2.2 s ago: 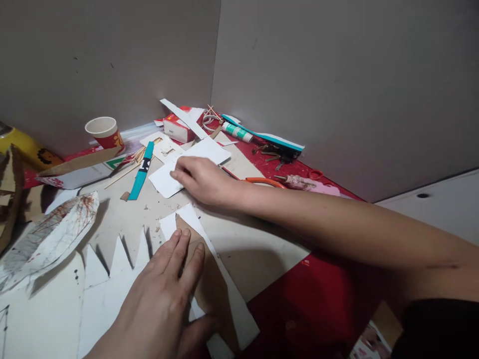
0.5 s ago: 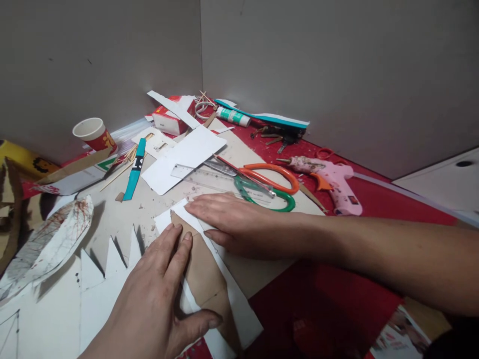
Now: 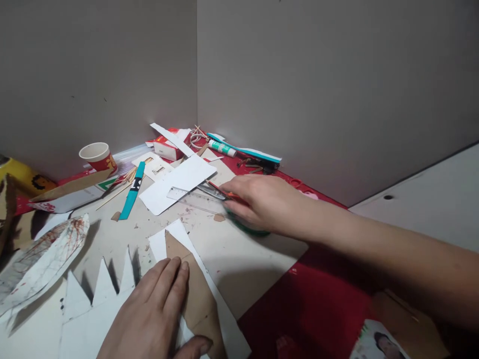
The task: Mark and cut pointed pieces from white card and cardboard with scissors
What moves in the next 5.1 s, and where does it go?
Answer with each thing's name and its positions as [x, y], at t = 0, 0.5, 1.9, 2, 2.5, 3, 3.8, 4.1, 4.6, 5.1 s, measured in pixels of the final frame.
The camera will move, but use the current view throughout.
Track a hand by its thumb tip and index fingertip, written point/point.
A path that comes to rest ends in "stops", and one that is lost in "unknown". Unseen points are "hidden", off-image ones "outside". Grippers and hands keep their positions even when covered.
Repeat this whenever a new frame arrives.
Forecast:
clear plastic ruler: [204, 201] [204, 203] [199, 261] [198, 260] [200, 231] [204, 226] [210, 253] [203, 268] [203, 278] [201, 252]
left hand: [195, 330]/[188, 269] [200, 328]/[192, 280] [196, 336]/[197, 284] [199, 336]/[197, 285] [198, 340]/[198, 288] [192, 346]/[195, 285] [198, 358]/[200, 303] outside/[197, 303] outside/[190, 304] [179, 347]/[189, 302]
right hand: [226, 200]/[220, 194] [211, 213]/[210, 201] [207, 291]/[190, 255] [208, 281]/[190, 245] [209, 242]/[193, 229] [211, 234]/[193, 227] [201, 254]/[188, 234] [206, 265]/[188, 248] [210, 286]/[185, 249] [207, 261]/[200, 233]

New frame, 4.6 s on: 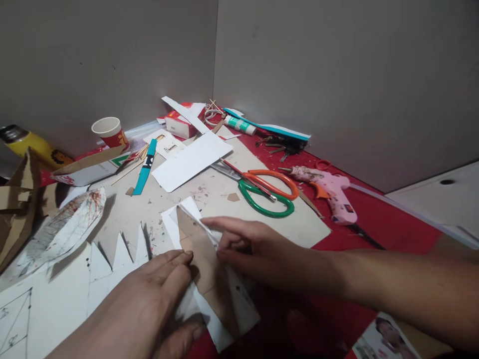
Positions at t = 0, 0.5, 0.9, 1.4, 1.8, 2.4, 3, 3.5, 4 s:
pointed brown cardboard template: [208, 269] [208, 269] [208, 269] [209, 265] [210, 265] [210, 265] [212, 258] [210, 260] [207, 261]
clear plastic ruler: [216, 251] [214, 226] [199, 264] [198, 274] [205, 275] [204, 277] [204, 270] [201, 277] [201, 277]
left hand: [192, 317]/[202, 273] [191, 307]/[201, 271] [192, 248]/[178, 236] [190, 245]/[157, 210] [190, 265]/[189, 240] [211, 296]/[199, 242] [211, 294]/[197, 242] [207, 299]/[193, 245] [206, 301]/[192, 247]
right hand: [222, 259]/[197, 225] [220, 235]/[212, 210] [216, 289]/[212, 264] [219, 271]/[202, 244] [215, 276]/[206, 250] [213, 277]/[200, 245] [217, 273]/[205, 240] [216, 271]/[200, 229] [212, 271]/[193, 231]

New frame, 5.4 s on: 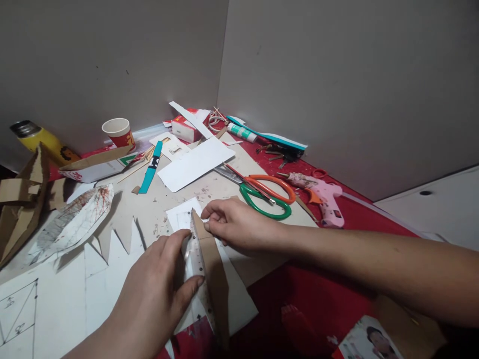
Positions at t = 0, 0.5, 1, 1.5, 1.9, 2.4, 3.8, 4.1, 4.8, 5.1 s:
pointed brown cardboard template: [213, 271] [225, 284] [227, 265] [244, 208] [241, 203] stops
clear plastic ruler: [196, 271] [200, 279] [198, 270] [162, 247] [187, 243] [194, 238] [151, 239] [206, 255] [215, 264] [201, 270]
red pencil: [250, 184] [250, 184] [250, 184] [250, 184] [250, 184] [250, 184] hidden hidden [234, 224] [215, 227]
left hand: [190, 272]/[191, 235] [193, 264]/[186, 225] [191, 242]/[181, 228] [178, 222]/[175, 210] [191, 235]/[200, 228] [192, 242]/[201, 230] [165, 212]/[157, 203] [202, 231]/[185, 232] [205, 301]/[216, 251] [189, 313]/[200, 255]
right hand: [208, 227]/[202, 224] [209, 238]/[208, 241] [212, 213]/[216, 215] [229, 179]/[217, 174] [245, 206]/[234, 202] [259, 203]/[249, 198] unknown

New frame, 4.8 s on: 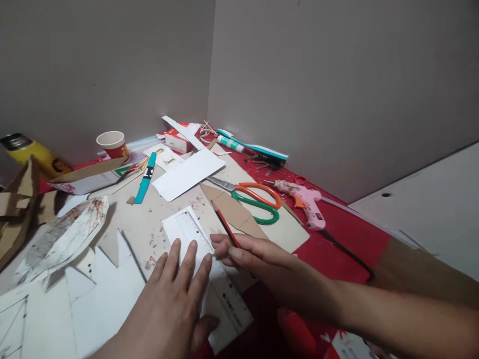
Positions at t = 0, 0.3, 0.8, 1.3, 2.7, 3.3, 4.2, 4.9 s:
clear plastic ruler: [213, 271] [198, 278] [191, 276] [190, 279] [186, 282] [183, 283] [188, 280] [186, 285]
red pencil: [228, 229] [210, 234] [217, 208] [224, 209] [228, 208] [216, 219] [231, 213] [223, 217]
left hand: [204, 311]/[212, 258] [188, 325]/[197, 263] [186, 319]/[187, 269] [185, 311]/[183, 269] [183, 311]/[181, 270] [185, 311]/[181, 271] [190, 328]/[184, 271] outside/[181, 270]
right hand: [226, 249]/[213, 257] [206, 253]/[190, 254] [206, 201]/[197, 226] [193, 219]/[197, 222] [193, 218]/[195, 226] [204, 223]/[194, 202] [209, 216]/[207, 221] [203, 215]/[194, 216]

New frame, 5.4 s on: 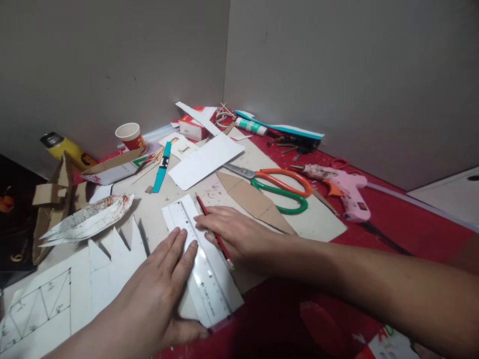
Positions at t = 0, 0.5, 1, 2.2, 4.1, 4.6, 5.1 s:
red pencil: [215, 232] [214, 235] [213, 230] [214, 233] [225, 256] [232, 260] [237, 264]
left hand: [199, 332]/[194, 246] [205, 327]/[195, 243] [202, 303]/[203, 244] [205, 310]/[194, 240] [197, 308]/[195, 239] [199, 310]/[199, 237] [203, 319]/[196, 240]
right hand: [206, 237]/[198, 235] [207, 253]/[199, 239] [207, 248]/[200, 235] [210, 253]/[200, 239] [241, 339]/[224, 325] unknown

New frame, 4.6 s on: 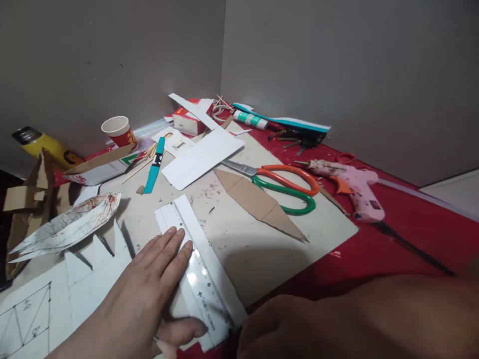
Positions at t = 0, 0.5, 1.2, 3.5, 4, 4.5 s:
clear plastic ruler: [196, 269] [199, 271] [203, 262] [214, 240] [253, 222] [279, 197]
red pencil: [237, 282] [243, 283] [225, 260] [275, 208] [338, 194] [338, 165]
left hand: [198, 329]/[196, 244] [202, 341]/[193, 247] [191, 284]/[191, 242] unknown

